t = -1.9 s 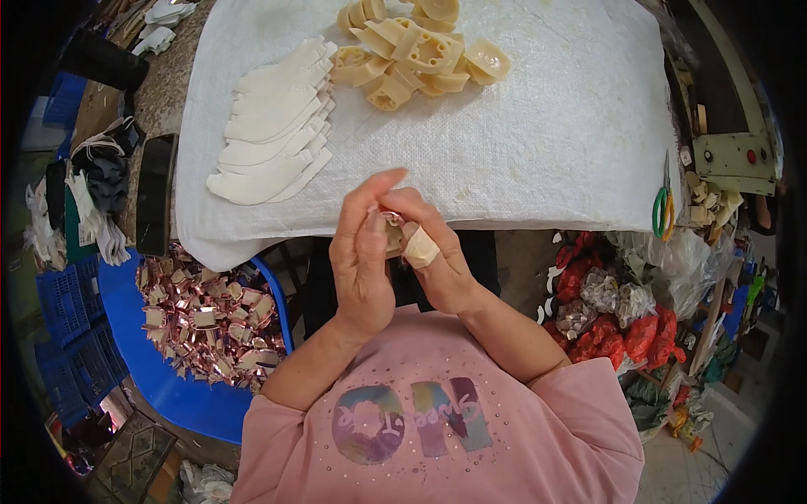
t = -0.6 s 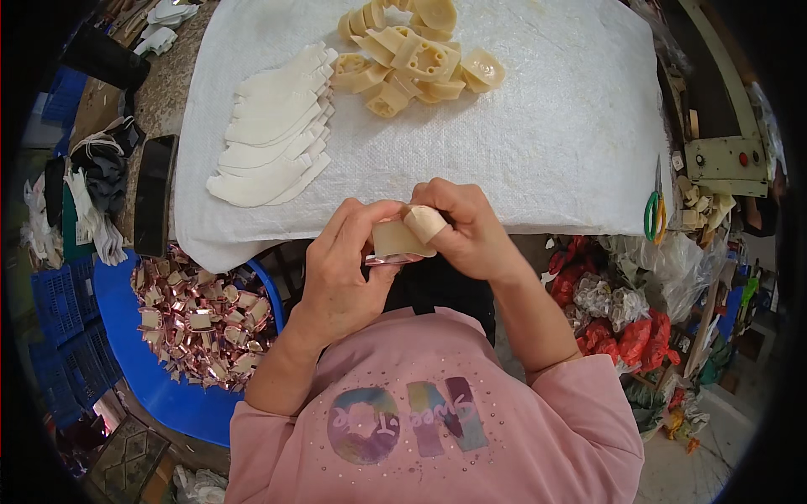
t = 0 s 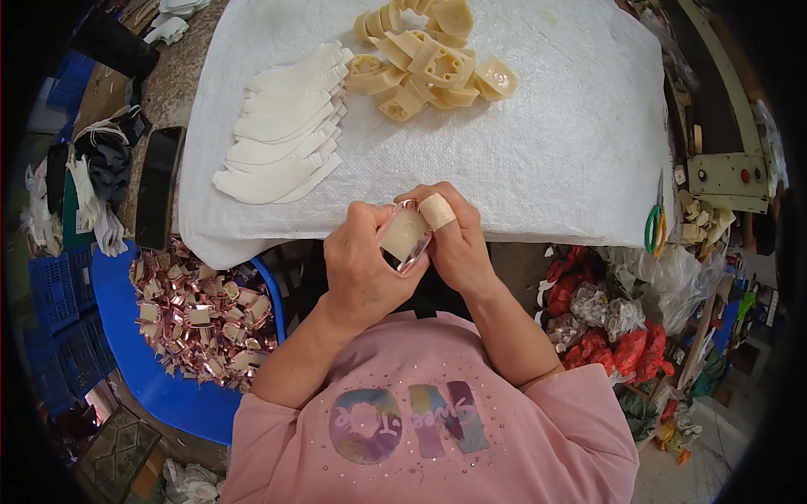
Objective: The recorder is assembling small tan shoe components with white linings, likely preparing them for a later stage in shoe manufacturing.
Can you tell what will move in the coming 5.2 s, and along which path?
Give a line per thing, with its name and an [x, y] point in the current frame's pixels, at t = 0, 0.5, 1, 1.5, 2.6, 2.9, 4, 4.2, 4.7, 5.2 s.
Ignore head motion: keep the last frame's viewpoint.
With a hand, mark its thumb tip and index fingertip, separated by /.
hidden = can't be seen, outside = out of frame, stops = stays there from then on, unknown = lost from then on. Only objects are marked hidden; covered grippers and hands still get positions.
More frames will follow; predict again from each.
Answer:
tan heel block wrapped in pink foil: [403, 236] [395, 222] [138, 329] [151, 324] stops
tan plastic heel block: [496, 78] [496, 78] [496, 78] [496, 78] [496, 78] [496, 78] [514, 110] [509, 118] [516, 144] [518, 160]
white strip with pink foil face: [258, 186] [258, 186] [258, 186] [258, 186] [272, 198] [277, 202] [363, 171] [360, 172] [374, 174] [529, 156]
tan plastic heel block: hidden hidden hidden hidden hidden hidden hidden [502, 101] [507, 118] [505, 127]
left hand: [423, 241]/[393, 215] [413, 226]/[377, 209] [150, 320]/[126, 325] [248, 216]/[223, 186] [278, 204]/[263, 157] [277, 202]/[258, 158] [343, 172]/[378, 165] [340, 172]/[375, 164] [361, 176]/[388, 168] [513, 134]/[516, 114]
right hand: [422, 203]/[401, 204] [417, 205]/[399, 180] [329, 179]/[325, 157] [326, 164]/[316, 157] [304, 202]/[292, 187] [321, 191]/[312, 173] [511, 125]/[521, 91] [501, 138]/[517, 101] [507, 162]/[517, 123] [498, 167]/[504, 147]

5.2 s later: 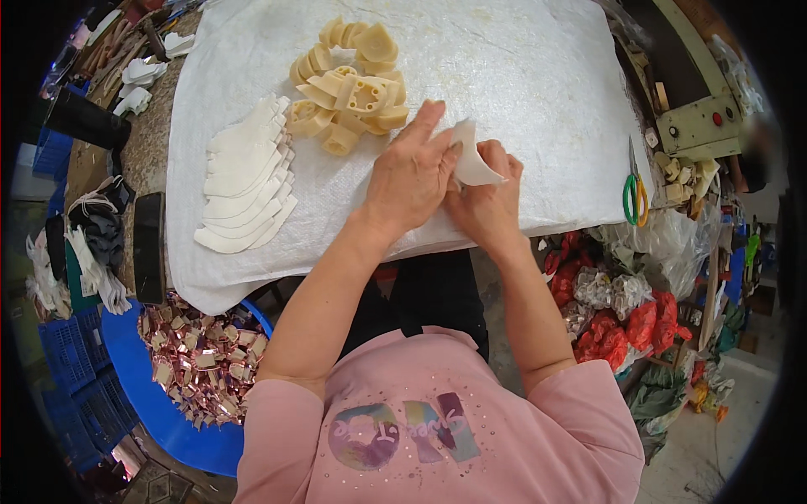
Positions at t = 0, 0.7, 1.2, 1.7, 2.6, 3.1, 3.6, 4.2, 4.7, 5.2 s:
tan plastic heel block: [466, 166] [471, 189] [361, 272] [366, 263] [362, 243] [377, 269] [368, 273] [327, 258] [378, 271] [374, 268]
white strip with pink foil face: [470, 161] [339, 216] [323, 244] [327, 251] [356, 260] [369, 267] [362, 270] [347, 231] [389, 259] [374, 258]
left hand: [453, 143]/[455, 123] [318, 216]/[342, 198] [321, 257]/[351, 227] [334, 270]/[356, 236] [347, 262]/[350, 240] [369, 275]/[364, 258] [387, 279]/[367, 275] [340, 274]/[325, 271] [367, 288]/[370, 278] [365, 278]/[360, 286]
right hand: [453, 177]/[454, 157] [479, 206]/[480, 175] [378, 266]/[375, 257] [382, 260]/[374, 249] [391, 254]/[373, 243] [401, 271]/[382, 264] [394, 275]/[381, 269] [390, 290]/[389, 271] [424, 261]/[399, 257] [396, 266]/[387, 250]

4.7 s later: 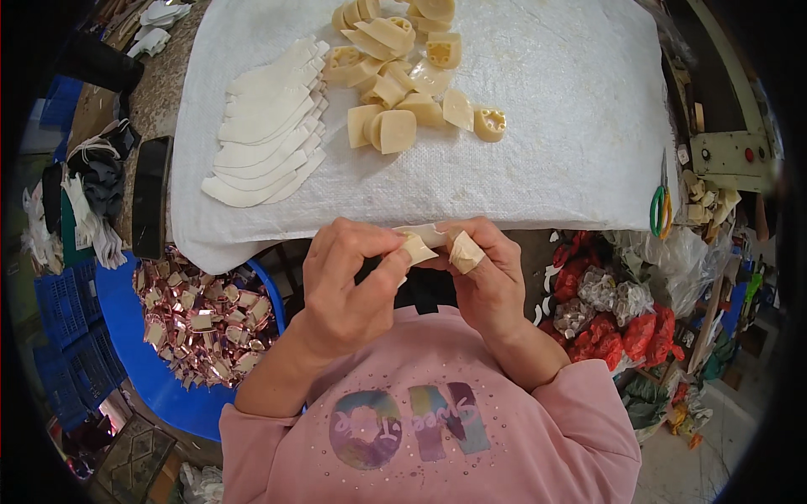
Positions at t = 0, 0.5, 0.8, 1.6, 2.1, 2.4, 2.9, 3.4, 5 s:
tan plastic heel block: [415, 247] [407, 242] [412, 255] [408, 236] [412, 230] [405, 243] [416, 256] [393, 236] [405, 223]
white strip with pink foil face: [426, 234] [406, 230] [416, 244] [395, 223] [400, 233] [389, 239] [395, 239] [377, 215] [413, 223]
left hand: [395, 263]/[403, 254] [391, 251]/[386, 260] [402, 259]/[394, 273] [401, 231]/[391, 223] [413, 250]/[413, 244] [397, 246]/[393, 176] [380, 252]/[380, 170] [367, 217]/[361, 171] [421, 259]/[397, 189]
right hand: [462, 240]/[434, 232] [429, 241]/[420, 222] [412, 256]/[402, 214] [418, 232]/[416, 214] [421, 246]/[404, 203] [405, 263]/[399, 212] [400, 207]/[383, 223] [412, 240]/[381, 209] [423, 225]/[418, 203]

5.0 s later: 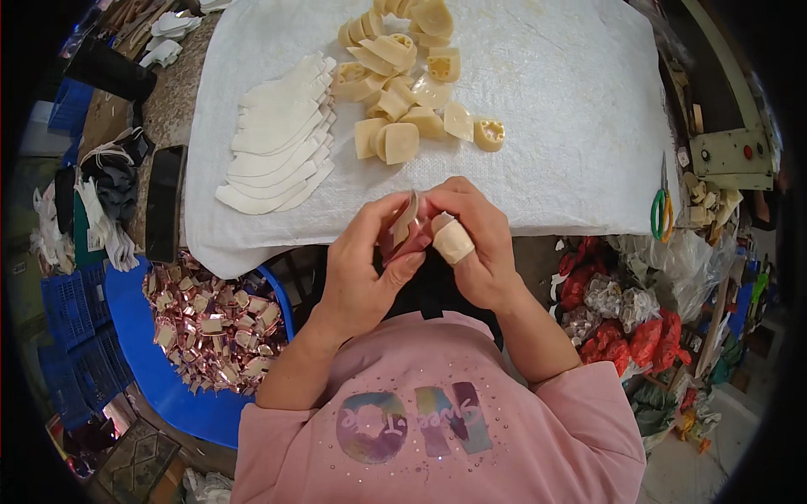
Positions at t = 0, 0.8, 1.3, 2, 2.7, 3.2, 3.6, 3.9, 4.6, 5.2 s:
tan plastic heel block: [406, 228] [410, 250] [400, 239] [184, 306] hidden hidden hidden hidden hidden hidden
white strip with pink foil face: [414, 228] [415, 227] [407, 212] [182, 291] hidden hidden hidden hidden hidden hidden
white strip with pink foil face: hidden hidden hidden hidden hidden hidden hidden hidden [278, 109] [293, 57]
white strip with pink foil face: hidden hidden hidden hidden hidden hidden hidden hidden [231, 88] [249, 137]
left hand: [422, 261]/[398, 197] [422, 259]/[394, 229] [423, 244]/[384, 224] [196, 298]/[171, 298] [312, 188]/[311, 155] [316, 191]/[310, 161] [286, 196]/[283, 182] [276, 189]/[274, 176] [279, 190]/[270, 160] [279, 188]/[270, 160]
right hand: [423, 229]/[418, 210] [430, 215]/[408, 222] [433, 211]/[398, 211] [344, 220]/[322, 196] [308, 107]/[310, 106] [270, 124]/[262, 124] [263, 131]/[248, 134] [273, 121]/[251, 122] [295, 82]/[282, 72] [298, 140]/[287, 138]

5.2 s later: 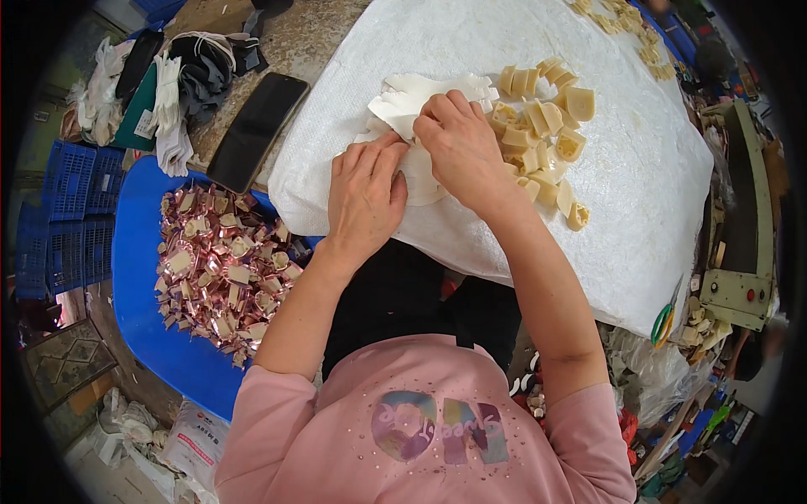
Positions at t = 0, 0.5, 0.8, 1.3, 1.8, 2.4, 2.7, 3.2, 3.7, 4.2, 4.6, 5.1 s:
tan plastic heel block: [577, 217] [577, 217] [577, 217] [567, 219] [588, 254] [516, 280] [511, 274] [510, 255] [504, 252] [502, 281] [504, 272] [512, 271]
white strip with pink foil face: [501, 83] [560, 60] [446, 222] [472, 236] [478, 233] [476, 243] [481, 250] [491, 249] [490, 264] [498, 272] [496, 278] [533, 254]
white strip with pink foil face: [397, 116] [418, 127] stops
left hand: [396, 176]/[405, 148] [389, 178]/[407, 151] [447, 245]/[458, 235] [478, 232]/[486, 215] [479, 230]/[490, 229] [481, 245]/[504, 242] [487, 252]/[510, 247] [488, 250]/[495, 234] [495, 268]/[495, 240] [505, 276]/[496, 269] [506, 278]/[505, 274] [496, 276]/[511, 280]
right hand: [434, 143]/[425, 136] [577, 75]/[582, 73] [481, 249]/[492, 233] [563, 229]/[573, 205] [585, 261]/[597, 242] [509, 277]/[544, 275] [506, 271]/[537, 265] [519, 276]/[529, 264] [504, 271]/[511, 263] [503, 291]/[508, 280] [507, 283]/[516, 268] [530, 283]/[522, 267]

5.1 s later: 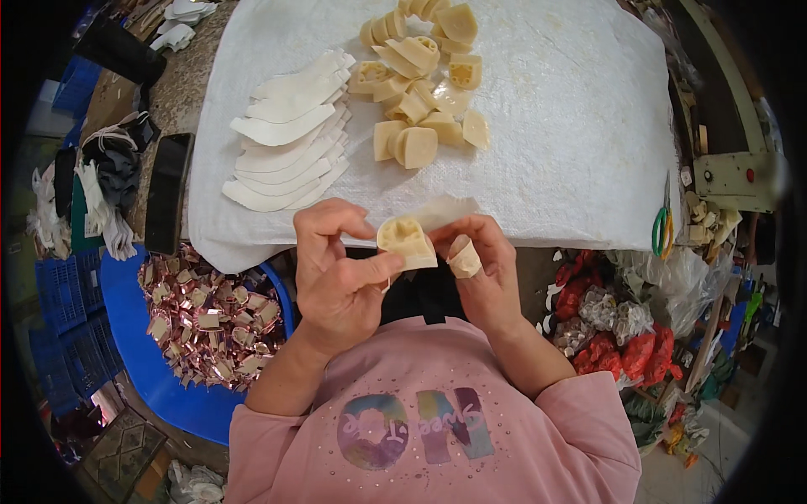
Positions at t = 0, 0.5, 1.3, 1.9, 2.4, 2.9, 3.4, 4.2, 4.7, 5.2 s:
tan plastic heel block: [406, 242] [428, 245] [425, 251] [427, 237] [421, 231] [418, 250] [439, 269] [411, 230] [422, 229] [422, 251]
white strip with pink foil face: [435, 212] [445, 240] [416, 258] [412, 223] [438, 238] [410, 235] [418, 243] [397, 217] [426, 221] [410, 270]
left hand: [396, 252]/[398, 255] [417, 264]/[419, 261] [408, 260]/[405, 259] [416, 233]/[412, 225] [418, 241]/[409, 234] [413, 236]/[428, 199] [417, 263]/[423, 194] [372, 221]/[390, 168] [445, 268]/[404, 188] [420, 259]/[426, 218]
right hand: [449, 243]/[439, 228] [465, 247]/[437, 229] [423, 238]/[414, 207] [434, 225]/[433, 211] [455, 232]/[443, 182] [417, 268]/[416, 220] [418, 237]/[411, 243] [439, 230]/[403, 197] [432, 235]/[429, 214] [429, 234]/[431, 232]

